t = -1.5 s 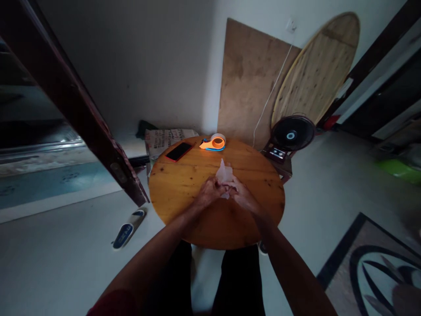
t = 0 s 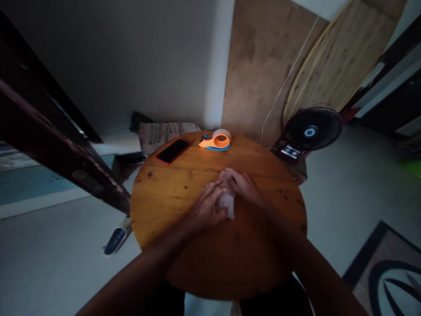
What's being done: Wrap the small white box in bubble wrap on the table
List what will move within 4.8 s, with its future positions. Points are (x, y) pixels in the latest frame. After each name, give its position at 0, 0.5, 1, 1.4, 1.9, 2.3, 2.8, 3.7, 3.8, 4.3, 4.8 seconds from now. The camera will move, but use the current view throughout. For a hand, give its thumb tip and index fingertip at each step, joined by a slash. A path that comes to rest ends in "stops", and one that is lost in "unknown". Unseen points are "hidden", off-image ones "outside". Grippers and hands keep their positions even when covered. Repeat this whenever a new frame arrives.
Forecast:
sheet of bubble wrap: (227, 197) (228, 188) (226, 188) (226, 184) (226, 194) (226, 205) (222, 210) (223, 203) (225, 201) (223, 199) (221, 197)
left hand: (226, 209)/(228, 195) (225, 209)/(230, 197) (226, 210)/(230, 199) (225, 209)/(232, 196) (224, 207)/(221, 197) (227, 207)/(225, 193) (222, 211)/(223, 207) (223, 202)/(223, 199) unknown
right hand: (231, 179)/(225, 172) (235, 177)/(234, 180) (226, 176)/(228, 177) (227, 173)/(228, 174) (230, 191)/(231, 194) (230, 209)/(226, 207) (231, 216)/(223, 213) (226, 198)/(224, 198) (226, 195)/(224, 196) (230, 193)/(224, 190) (223, 202)/(221, 195)

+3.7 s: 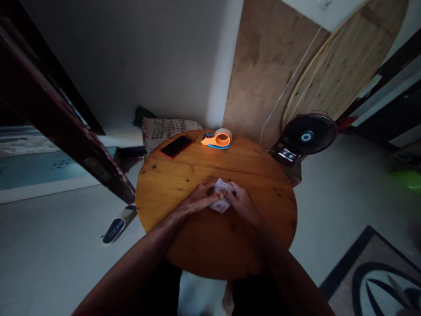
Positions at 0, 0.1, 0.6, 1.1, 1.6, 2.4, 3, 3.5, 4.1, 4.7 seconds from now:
small white box: (222, 199) (223, 198) (221, 195) (219, 193) (219, 195) (220, 199) (219, 199) (216, 197) (219, 196) (216, 192)

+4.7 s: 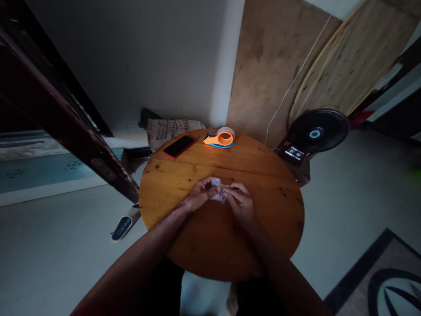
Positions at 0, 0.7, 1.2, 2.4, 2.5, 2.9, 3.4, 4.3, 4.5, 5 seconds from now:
left hand: (223, 189)/(221, 185) (218, 181)/(218, 178) (218, 181)/(220, 180) (220, 187)/(218, 180) (219, 187)/(217, 180) (219, 188)/(218, 179) (213, 188)/(218, 179) (221, 188)/(218, 179) stops
right hand: (226, 194)/(221, 189) (218, 197)/(219, 184) (223, 194)/(220, 184) (223, 196)/(217, 189) (223, 196)/(217, 189) (224, 195)/(219, 190) (225, 195)/(220, 189) (223, 196)/(218, 192) stops

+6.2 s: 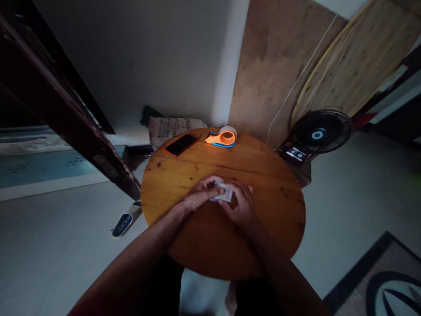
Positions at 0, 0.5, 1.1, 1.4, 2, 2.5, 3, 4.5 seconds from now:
left hand: (226, 192)/(224, 184) (221, 191)/(223, 183) (218, 191)/(223, 183) (218, 191)/(223, 182) (218, 191)/(223, 182) (221, 190)/(223, 181) (217, 187)/(219, 179) (221, 190)/(221, 177)
right hand: (222, 200)/(224, 186) (223, 199)/(223, 187) (223, 198)/(223, 187) (224, 197)/(224, 188) (224, 197)/(224, 188) (224, 196)/(224, 188) (224, 197)/(224, 187) (228, 183)/(227, 182)

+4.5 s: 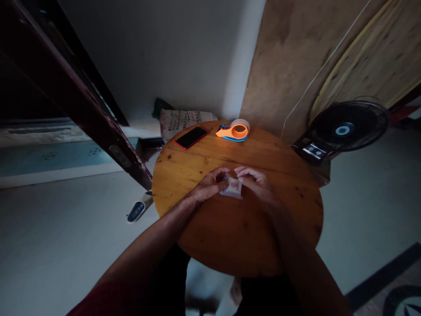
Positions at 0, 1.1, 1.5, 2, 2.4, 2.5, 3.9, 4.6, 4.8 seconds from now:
sheet of bubble wrap: (232, 187) (233, 186) (234, 185) (237, 184) (236, 183) (235, 183) (240, 176) stops
left hand: (231, 185)/(231, 172) (235, 187)/(232, 172) (235, 187)/(231, 172) (236, 193)/(235, 172) (236, 194)/(236, 173) (235, 193)/(235, 172) (231, 193)/(235, 169) stops
right hand: (239, 178)/(237, 177) (241, 174)/(239, 175) (245, 170)/(241, 172) (249, 168)/(245, 169) (251, 167)/(247, 165) (248, 170)/(245, 164) (250, 167)/(248, 171) (250, 168)/(247, 168) (248, 169)/(245, 169)

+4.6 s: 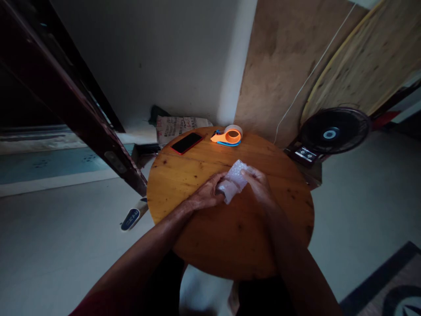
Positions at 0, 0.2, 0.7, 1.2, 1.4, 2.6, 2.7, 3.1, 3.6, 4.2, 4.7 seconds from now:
left hand: (226, 197)/(230, 174) (226, 197)/(230, 174) (224, 197)/(232, 180) (226, 194)/(226, 181) (227, 194)/(226, 180) (229, 191)/(227, 182) stops
right hand: (242, 171)/(240, 172) (241, 172)/(239, 173) (244, 171)/(243, 174) (252, 166)/(252, 165) (239, 175)/(238, 175) (241, 175)/(243, 171) (243, 176)/(241, 175) (249, 176)/(246, 179) (249, 179)/(246, 182) (246, 178)/(243, 181) (245, 177)/(242, 179)

